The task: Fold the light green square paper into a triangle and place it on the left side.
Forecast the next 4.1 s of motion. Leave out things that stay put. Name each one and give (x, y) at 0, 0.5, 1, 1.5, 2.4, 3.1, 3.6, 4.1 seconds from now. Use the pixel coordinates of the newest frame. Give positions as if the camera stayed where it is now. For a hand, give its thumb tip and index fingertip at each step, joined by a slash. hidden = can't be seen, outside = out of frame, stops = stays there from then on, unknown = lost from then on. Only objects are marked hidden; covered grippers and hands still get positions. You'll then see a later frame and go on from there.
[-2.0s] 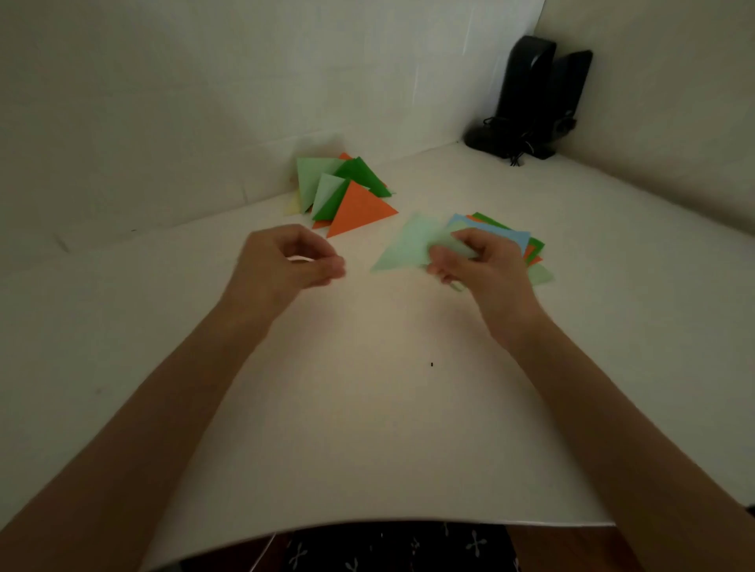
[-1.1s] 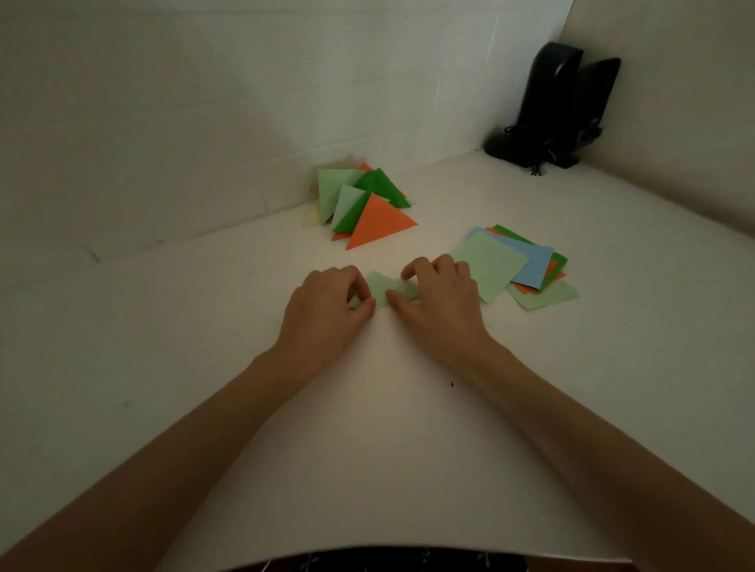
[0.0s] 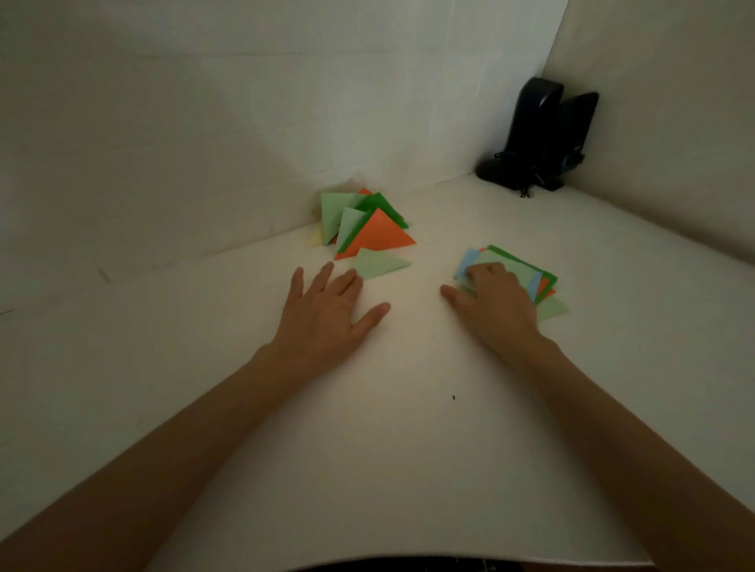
light green paper: (375, 262) (373, 233) stops
light green paper: (510, 269) (513, 273) (446, 277) (408, 276) (419, 301) (432, 318) (407, 302) (405, 269)
left hand: (384, 303)/(359, 272) (381, 263)/(355, 256) (421, 270)/(438, 289) (409, 287)/(417, 265) (428, 296)/(431, 283) (434, 305)/(432, 293) (400, 284)/(395, 277) (436, 308)/(438, 299)
right hand: (445, 283)/(468, 271) (468, 286)/(478, 295) (448, 299)/(440, 287) (425, 312)/(423, 303) (441, 301)/(448, 299) (445, 301)/(446, 306) (442, 303)/(440, 306) (446, 295)/(448, 298)

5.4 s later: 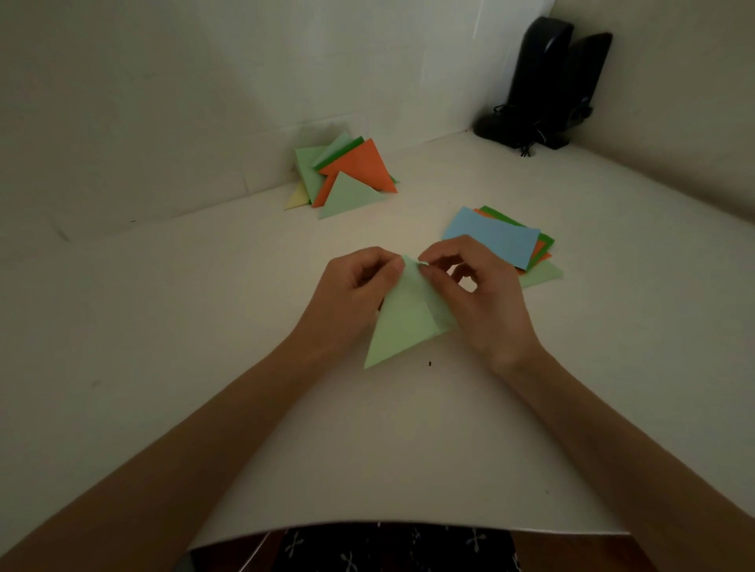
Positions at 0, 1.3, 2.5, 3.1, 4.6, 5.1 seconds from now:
light green paper: (407, 311) (405, 314) (434, 308) (424, 273) (404, 287) (417, 283)
left hand: (399, 261)/(412, 275) (393, 259)/(404, 277) (406, 267)/(408, 269) (380, 255)/(387, 249) (366, 251)/(375, 254) (391, 281)/(386, 239)
right hand: (425, 265)/(419, 260) (428, 264)/(412, 262) (426, 259)/(429, 263) (438, 268)/(436, 255) (403, 297)/(403, 252) (434, 256)/(428, 264)

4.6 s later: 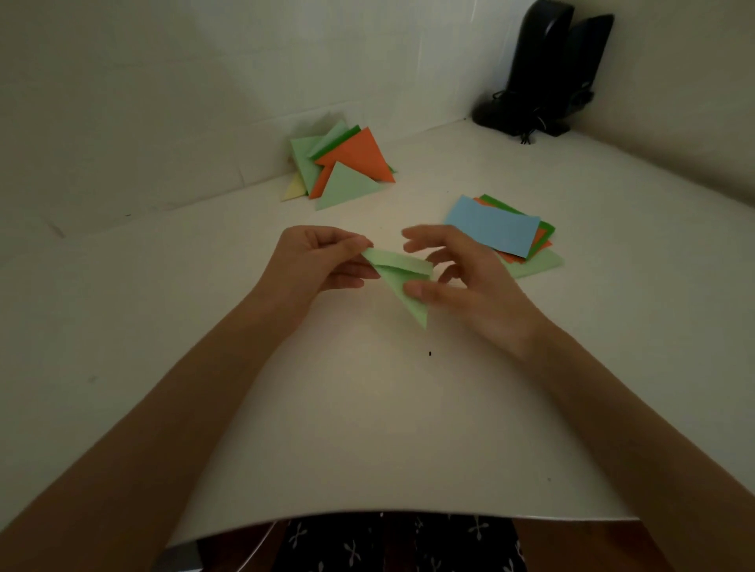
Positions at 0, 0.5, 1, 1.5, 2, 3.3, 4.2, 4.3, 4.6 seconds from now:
light green paper: (403, 277) (416, 272) (410, 288) (403, 276) (416, 287) (420, 257) (409, 283) (408, 281) (401, 283)
left hand: (364, 241)/(374, 244) (390, 271)/(384, 228) (390, 250)/(370, 257) (370, 250)/(375, 245) (382, 262)/(387, 260) (388, 257)/(386, 263) (384, 278)/(382, 277) (379, 278)/(378, 278) (369, 317)/(372, 314)
right hand: (402, 287)/(401, 241) (433, 245)/(427, 253) (428, 253)/(423, 262) (427, 263)/(426, 252) (428, 251)/(426, 241) (440, 246)/(446, 238) (439, 294)/(422, 280) (432, 301)/(414, 293) (409, 273)/(423, 281)

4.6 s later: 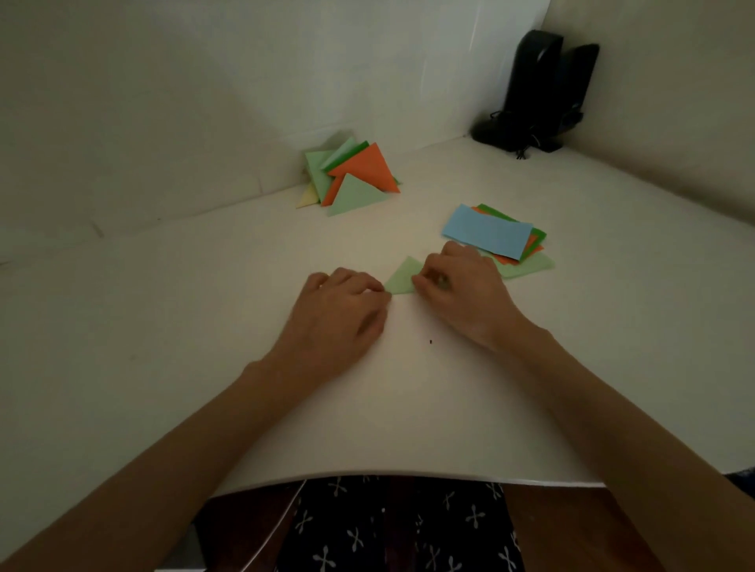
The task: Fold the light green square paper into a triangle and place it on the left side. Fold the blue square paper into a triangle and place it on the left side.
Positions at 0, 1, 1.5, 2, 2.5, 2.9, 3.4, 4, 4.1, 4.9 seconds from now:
light green paper: (405, 277) (346, 186) stops
blue paper: (487, 232) (475, 224) (454, 216) (440, 225) (444, 225) (451, 231) (453, 217) (466, 210) (455, 215) (414, 226)
left hand: (376, 309)/(378, 308) (355, 213)/(327, 216) (443, 234)/(448, 251) (411, 216)/(432, 226) (437, 236)/(441, 221) (426, 245)/(439, 224) (421, 236)/(426, 219) (426, 235)/(426, 238) (425, 240)/(426, 238) (401, 237)/(408, 232)
right hand: (412, 272)/(425, 279) (471, 236)/(479, 227) (475, 226)/(476, 237) (450, 241)/(445, 242) (450, 240)/(454, 253) (448, 241)/(460, 241) (445, 246)/(448, 229) (460, 235)/(463, 225) (450, 239)/(450, 231) (451, 276)/(430, 240)

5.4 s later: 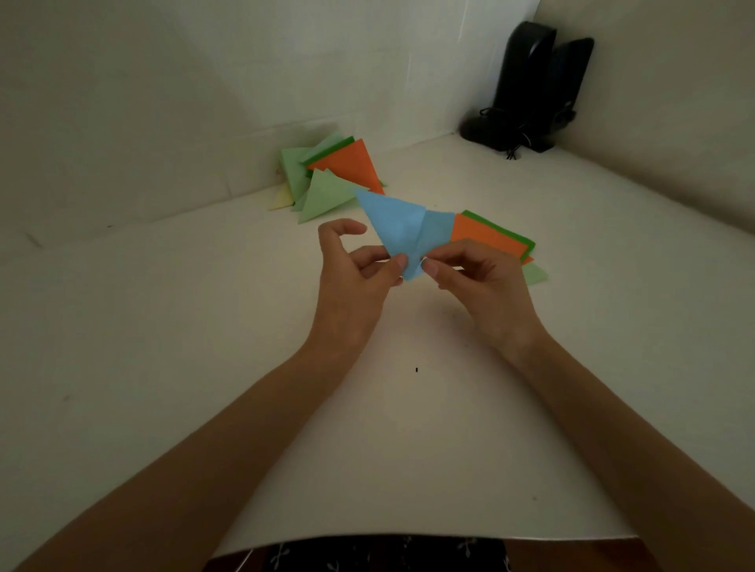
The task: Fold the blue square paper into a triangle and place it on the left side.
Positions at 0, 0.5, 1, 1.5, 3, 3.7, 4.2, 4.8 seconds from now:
blue paper: (408, 230) (424, 230) (418, 240) (437, 241) (416, 291) (410, 282) (438, 280) (414, 253)
left hand: (400, 256)/(371, 235) (420, 273)/(403, 259) (377, 267)/(398, 258) (408, 260)/(412, 268) (372, 335)/(367, 326) (374, 294)/(379, 291) (404, 300)/(402, 301) (380, 278)/(374, 266)
right hand: (423, 265)/(423, 257) (428, 266)/(445, 255) (477, 290)/(453, 214) (433, 257)/(426, 259) (459, 314)/(420, 302) (433, 279)/(417, 288) (477, 248)/(433, 253) (465, 261)/(457, 220)

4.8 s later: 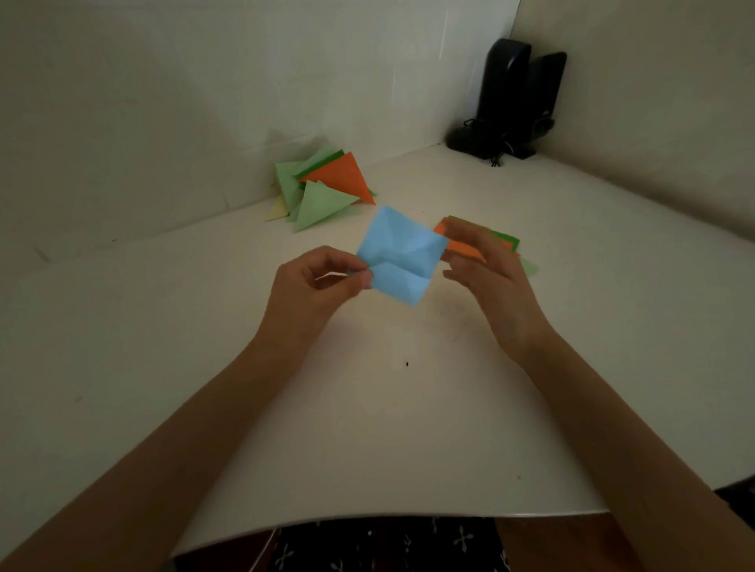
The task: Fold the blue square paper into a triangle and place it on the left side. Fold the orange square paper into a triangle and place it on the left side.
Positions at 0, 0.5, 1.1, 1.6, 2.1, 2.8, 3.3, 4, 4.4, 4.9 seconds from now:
blue paper: (400, 255) (404, 265) (397, 269) (409, 279) (412, 296) (404, 303) (405, 294) (416, 212) (422, 190) (422, 190)
orange paper: (462, 244) (462, 244) (462, 244) (462, 244) (462, 244) (462, 244) (462, 244) (509, 238) (479, 244) (435, 271)
dark green paper: (505, 237) (505, 237) (505, 237) (505, 237) (505, 237) (505, 237) (505, 237) (530, 231) (500, 232) (457, 249)
left hand: (370, 279)/(364, 268) (392, 285)/(391, 279) (378, 273)/(394, 287) (379, 286)/(383, 295) (380, 327)/(383, 325) (375, 337)/(365, 329) (375, 334)/(374, 324) (415, 233)/(394, 226) (417, 222)/(410, 210) (368, 295)/(367, 289)
right hand: (449, 261)/(441, 223) (402, 291)/(402, 289) (409, 283)/(410, 278) (417, 274)/(424, 263) (399, 299)/(428, 277) (421, 332)/(413, 317) (385, 290)/(419, 278) (501, 259)/(491, 249) (502, 272)/(482, 253) (432, 281)/(434, 278)

